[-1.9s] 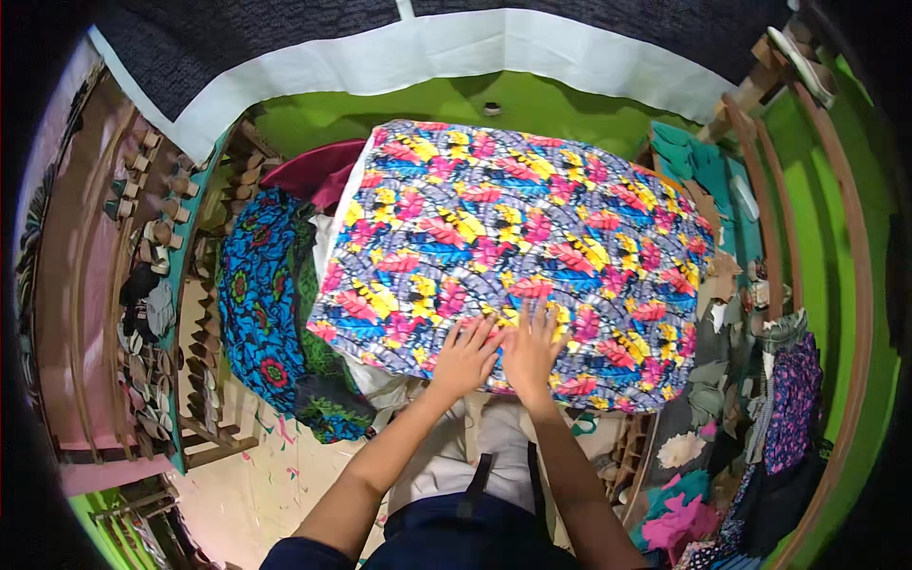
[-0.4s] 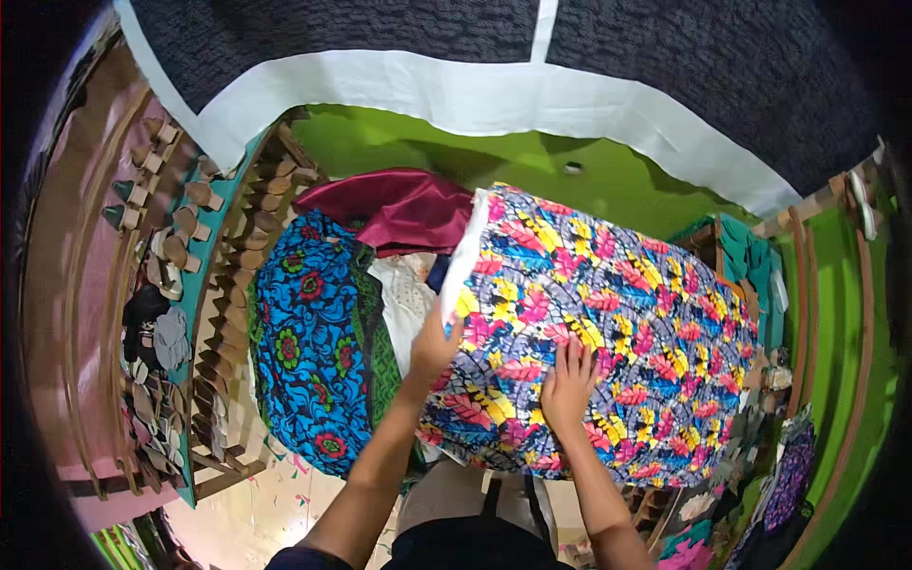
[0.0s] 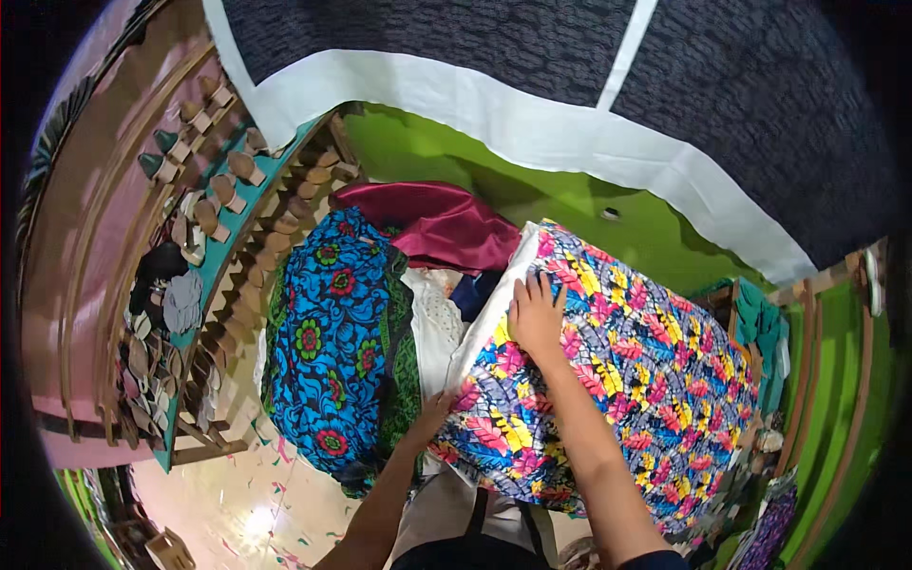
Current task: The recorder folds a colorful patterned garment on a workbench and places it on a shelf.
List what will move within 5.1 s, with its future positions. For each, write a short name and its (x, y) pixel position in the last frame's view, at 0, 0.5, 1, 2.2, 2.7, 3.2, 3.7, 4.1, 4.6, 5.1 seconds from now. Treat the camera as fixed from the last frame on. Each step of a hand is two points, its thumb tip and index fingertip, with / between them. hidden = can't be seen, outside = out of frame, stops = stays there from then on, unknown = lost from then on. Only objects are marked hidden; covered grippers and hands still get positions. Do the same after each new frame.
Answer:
colorful leaf-patterned garment: (598, 378) (582, 384) (583, 386) (645, 397) (641, 403) (656, 421) (654, 419) (663, 416) (679, 419) (667, 402)
left hand: (452, 401)/(444, 386) (441, 420)/(441, 430) (449, 433)/(444, 435) (537, 450)/(503, 436) (605, 526)/(614, 515) (610, 477)/(581, 449) (587, 534)/(596, 520) (626, 523)/(622, 512) (577, 471)/(566, 449) (517, 491)/(502, 474)
right hand: (518, 302)/(525, 281) (541, 238)/(550, 220) (539, 223)/(548, 231) (618, 275)/(640, 254) (706, 307)/(701, 297) (669, 368)/(662, 372) (688, 337)/(686, 331) (710, 356)/(707, 353) (709, 302)/(719, 288) (715, 230)/(709, 225)

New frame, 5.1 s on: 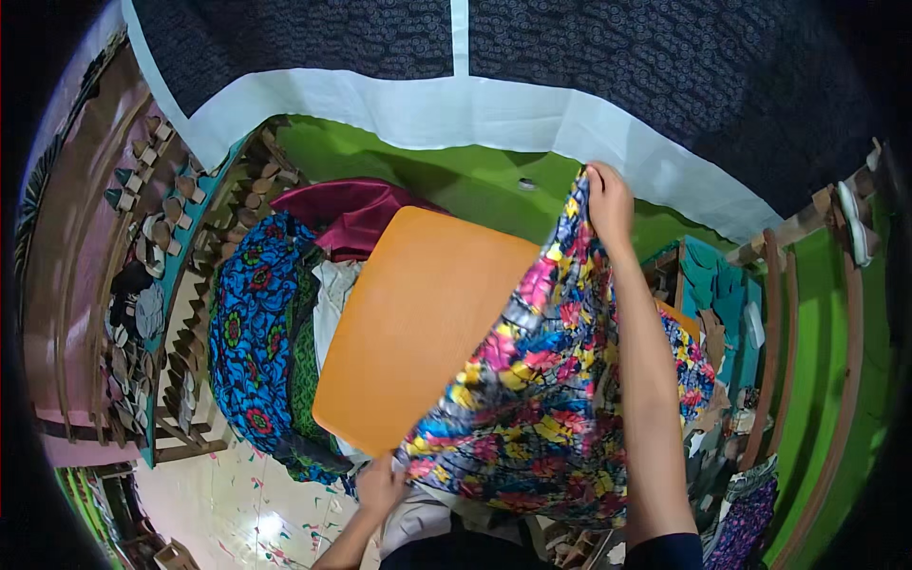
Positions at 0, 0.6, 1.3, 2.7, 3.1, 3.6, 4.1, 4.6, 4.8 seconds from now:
colorful leaf-patterned garment: (549, 378) (492, 368) (519, 359) (579, 385) (568, 384) (566, 378) (571, 388) stops
left hand: (402, 469)/(388, 451) (372, 406)/(364, 382) (453, 438)/(441, 404) (499, 337)/(519, 311) (449, 371)/(479, 351) (413, 308)/(437, 289) (457, 376)/(482, 364) (482, 427)/(515, 413) (476, 357)/(501, 338)
right hand: (592, 171)/(588, 168) (586, 247)/(607, 235) (583, 363)/(593, 340) (456, 435)/(486, 423) (473, 483)/(503, 473) (489, 496)/(519, 489) (513, 460)/(538, 459) (528, 444)/(551, 440) (563, 493)/(578, 506)

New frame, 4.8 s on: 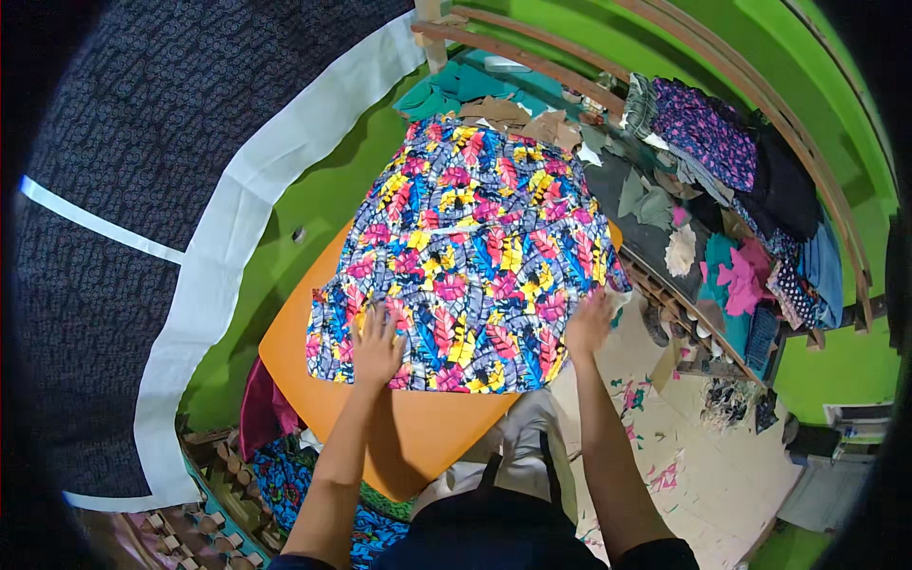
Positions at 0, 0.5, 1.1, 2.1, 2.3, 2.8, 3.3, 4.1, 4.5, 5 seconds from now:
colorful leaf-patterned garment: (467, 264) (472, 262) (478, 271) (474, 276) (492, 271) (483, 272) (462, 257) (446, 261) (446, 242) (458, 244)
left hand: (408, 340)/(400, 312) (378, 368)/(384, 344) (403, 380)/(408, 349) (548, 398)/(568, 377) (560, 399)/(583, 378) (445, 391)/(453, 355) (368, 352)/(371, 338) (347, 239)/(340, 241) (413, 212)/(400, 195) (419, 291)/(395, 274)
right hand: (581, 304)/(602, 293) (494, 386)/(496, 351) (609, 370)/(621, 346) (623, 292)/(627, 294) (647, 294)/(658, 285) (554, 385)/(538, 361) (575, 365)/(545, 347) (581, 207)/(574, 201) (501, 193)/(506, 172) (519, 229)/(521, 204)

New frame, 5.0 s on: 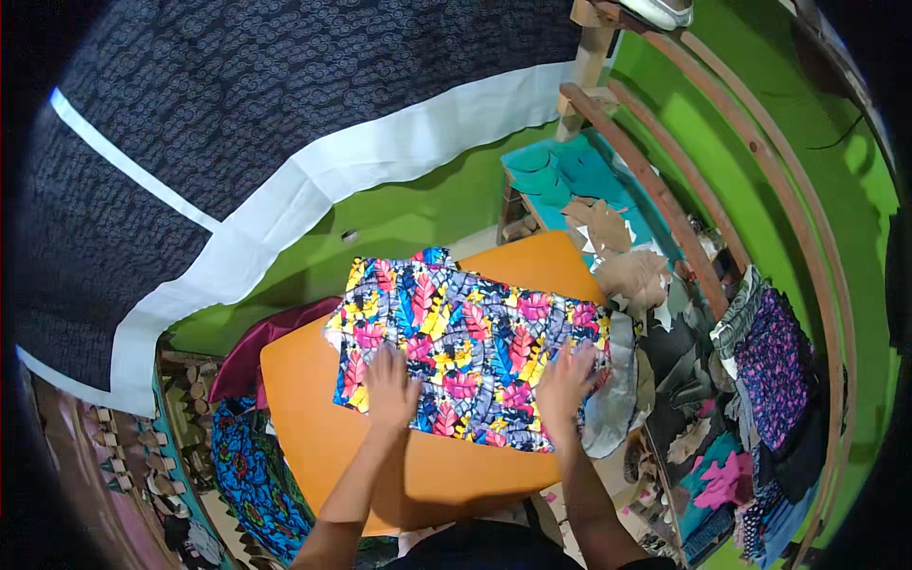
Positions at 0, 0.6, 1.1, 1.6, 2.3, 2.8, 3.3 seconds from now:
colorful leaf-patterned garment: (477, 356) (477, 351) (471, 361) (451, 382) (477, 384) (464, 390) (419, 287)
left hand: (420, 382)/(405, 354) (404, 412)/(397, 380) (416, 443)/(412, 420) (507, 475)/(503, 456) (430, 385)/(420, 381) (409, 366)/(416, 361) (331, 329)/(337, 302)
right hand: (544, 369)/(560, 345) (562, 396)/(577, 371) (499, 437)/(517, 412) (534, 380)/(527, 352) (525, 385)/(521, 377) (547, 345)/(538, 332) (542, 272)/(535, 240)

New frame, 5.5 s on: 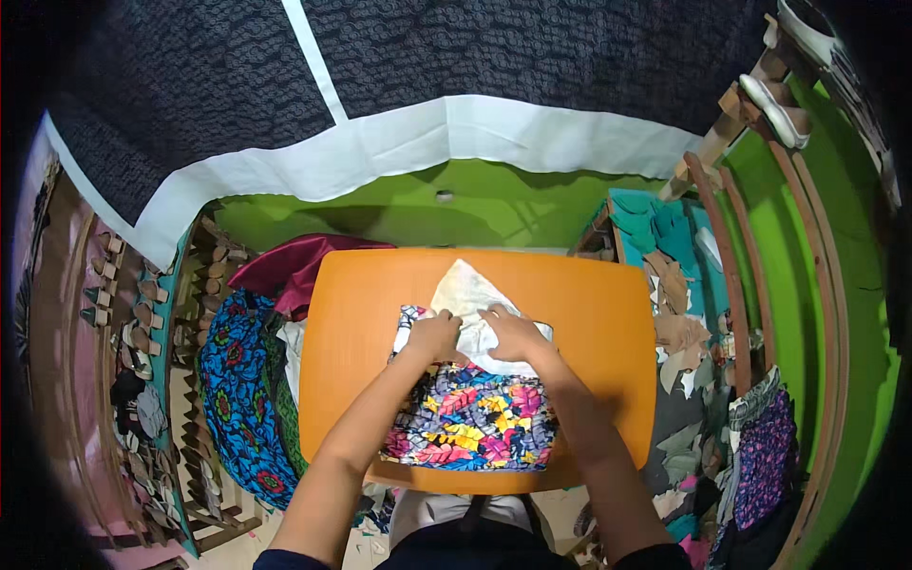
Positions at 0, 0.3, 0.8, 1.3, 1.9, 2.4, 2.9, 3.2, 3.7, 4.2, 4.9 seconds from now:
colorful leaf-patterned garment: (470, 392) (468, 404) (465, 410) (467, 406) (464, 405) (480, 392) (490, 389) (497, 387) (489, 416) (494, 405) (487, 406)
left hand: (463, 362)/(457, 320) (465, 381)/(460, 348) (443, 361)/(438, 339) (398, 325)/(385, 305) (421, 380)/(424, 360) (416, 427)/(429, 412) (411, 389)/(440, 391) (426, 396)/(451, 403) (446, 403)/(456, 389) (489, 411)/(502, 383) (496, 405)/(503, 380)
right hand: (490, 348)/(482, 309) (499, 364)/(490, 350) (506, 352)/(500, 334) (548, 345)/(561, 325) (540, 404)/(569, 387) (547, 354)/(550, 329) (510, 471)/(490, 451) (513, 466)/(487, 447) (548, 442)/(547, 422) (566, 400)/(580, 389) (506, 409)/(521, 384)

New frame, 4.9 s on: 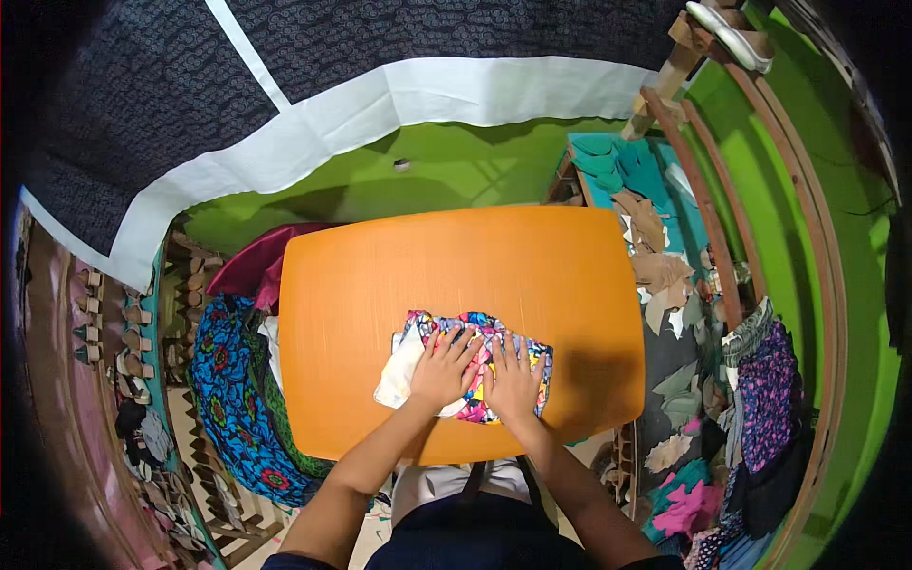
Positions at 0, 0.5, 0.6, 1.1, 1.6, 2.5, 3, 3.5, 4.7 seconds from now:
colorful leaf-patterned garment: (467, 368) (456, 369) (456, 369) (482, 343) (477, 358) (709, 413) (773, 410) (773, 416) (766, 417)
left hand: (475, 366)/(479, 338) (483, 388)/(481, 358) (489, 414)/(487, 382) (427, 355)/(426, 338) (441, 331)/(450, 338) (704, 377)/(690, 352) (772, 372)/(768, 367) (763, 404)/(772, 385) (426, 391)/(418, 359)
right hand: (487, 368)/(498, 340) (497, 360)/(514, 331) (506, 350)/(523, 322) (515, 368)/(525, 365) (496, 357)/(499, 340) (711, 437)/(718, 421) (774, 427)/(774, 417) (765, 412)/(780, 410) (464, 403)/(476, 369)

